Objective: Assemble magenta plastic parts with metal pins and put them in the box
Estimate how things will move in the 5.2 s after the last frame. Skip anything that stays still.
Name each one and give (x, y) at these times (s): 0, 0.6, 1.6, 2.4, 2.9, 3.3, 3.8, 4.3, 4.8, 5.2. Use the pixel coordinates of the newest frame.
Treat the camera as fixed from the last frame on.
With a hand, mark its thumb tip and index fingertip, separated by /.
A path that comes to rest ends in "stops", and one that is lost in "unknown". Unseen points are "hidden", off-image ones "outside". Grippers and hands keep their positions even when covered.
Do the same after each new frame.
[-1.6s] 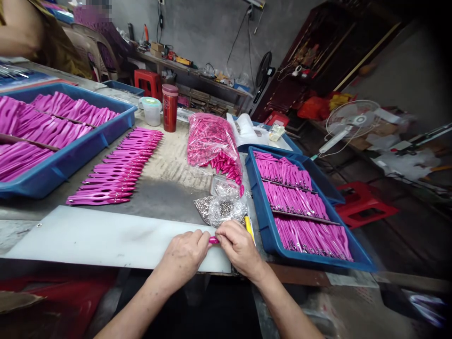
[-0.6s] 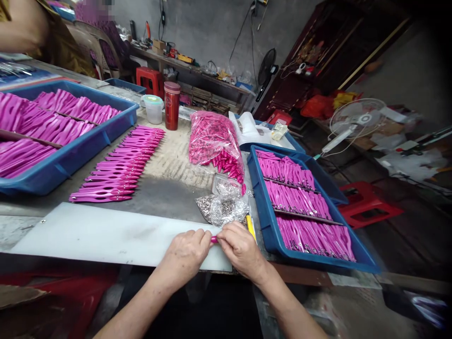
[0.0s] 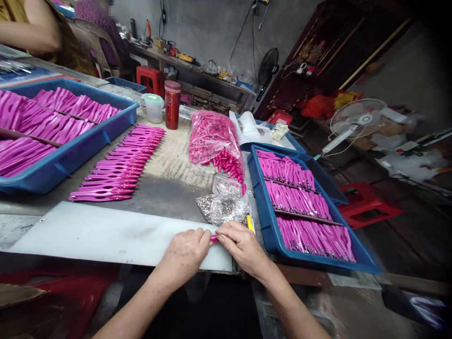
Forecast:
right hand: (220, 235)/(213, 240) (218, 232)/(215, 245) (230, 205)/(227, 210) (230, 206)/(226, 210) (230, 206)/(225, 210) (229, 206)/(225, 211) (230, 211)/(229, 218) (223, 237)/(224, 248) stops

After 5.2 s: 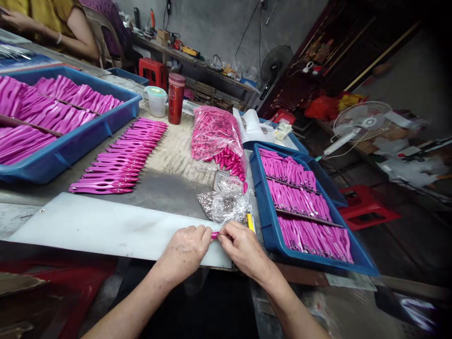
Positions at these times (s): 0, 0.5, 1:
right hand: (222, 235)/(223, 244) (219, 234)/(225, 241) (219, 232)/(217, 237)

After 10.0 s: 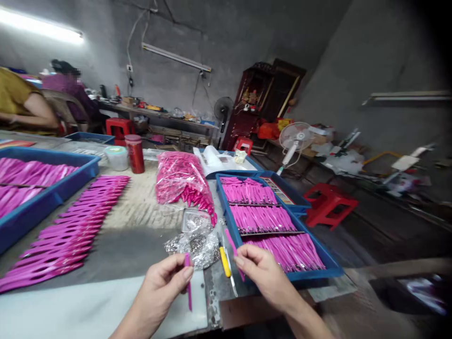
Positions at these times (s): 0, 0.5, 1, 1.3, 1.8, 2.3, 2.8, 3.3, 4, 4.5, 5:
magenta plastic strip: (189, 281) (189, 300) (192, 301) (194, 301) (194, 302) (192, 304) (189, 293) (182, 276) (171, 261) stops
magenta plastic strip: (235, 254) (199, 294) (199, 297) (198, 298) (197, 300) (195, 303) (193, 292) (185, 276) (173, 262) stops
left hand: (198, 268)/(194, 275) (195, 283)/(195, 290) (198, 283)/(197, 291) (199, 285)/(197, 294) (199, 286)/(197, 293) (201, 285)/(194, 302) (198, 273)/(193, 288) (190, 264)/(184, 278) (173, 257)/(173, 266) (174, 257)/(172, 270) (175, 258)/(172, 272)
right hand: (235, 256)/(241, 270) (196, 300)/(196, 312) (195, 301)/(195, 314) (197, 301)/(196, 314) (196, 303)/(199, 319) (192, 302)/(198, 319) (191, 291)/(195, 304) (184, 279)/(185, 292) (173, 265)/(170, 276) stops

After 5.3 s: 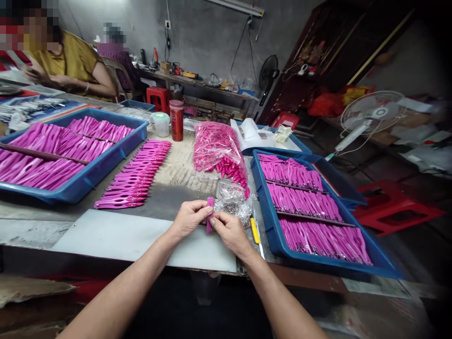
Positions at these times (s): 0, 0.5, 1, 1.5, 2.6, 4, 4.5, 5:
magenta plastic strip: (209, 215) (212, 222) (211, 260) (221, 233) (216, 219) (218, 223) (222, 231) (223, 236)
magenta plastic strip: (211, 216) (214, 223) (212, 262) (223, 234) (217, 220) (219, 225) (223, 232) (225, 238)
dark pink pointed cap: hidden hidden hidden hidden hidden (236, 209) (240, 226) (240, 234)
left hand: (215, 209)/(211, 216) (218, 213)/(212, 221) (225, 250)/(210, 255) (228, 234)/(229, 237) (214, 222)/(217, 220) (216, 227)/(219, 222) (220, 236)/(221, 231) (221, 241)/(223, 237)
right hand: (211, 218)/(209, 226) (219, 220)/(218, 231) (223, 240)/(234, 250) (229, 223)/(235, 237) (229, 172)/(227, 174) (240, 208)/(241, 207) (244, 225)/(245, 223) (246, 234)/(244, 233)

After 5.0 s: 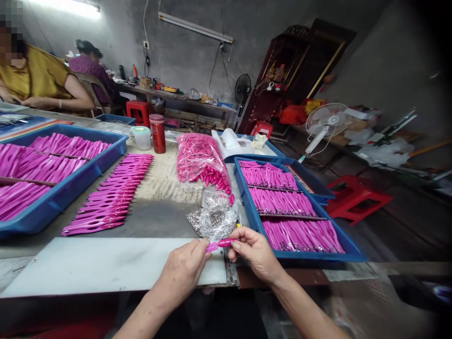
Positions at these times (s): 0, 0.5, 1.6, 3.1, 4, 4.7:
magenta plastic strip: (210, 248) (210, 250) (212, 261) (203, 251) stops
magenta plastic strip: (212, 250) (212, 252) (213, 262) (203, 252) stops
dark pink pointed cap: (227, 243) (226, 247) (221, 260) (212, 249) stops
left hand: (208, 253)/(210, 248) (208, 255)/(211, 251) (213, 265)/(215, 263) (203, 252)/(202, 254) stops
right hand: (231, 241)/(231, 241) (231, 246)/(230, 245) (220, 263)/(214, 262) (225, 243)/(219, 238) (217, 218)/(217, 223) (219, 218)/(218, 223)

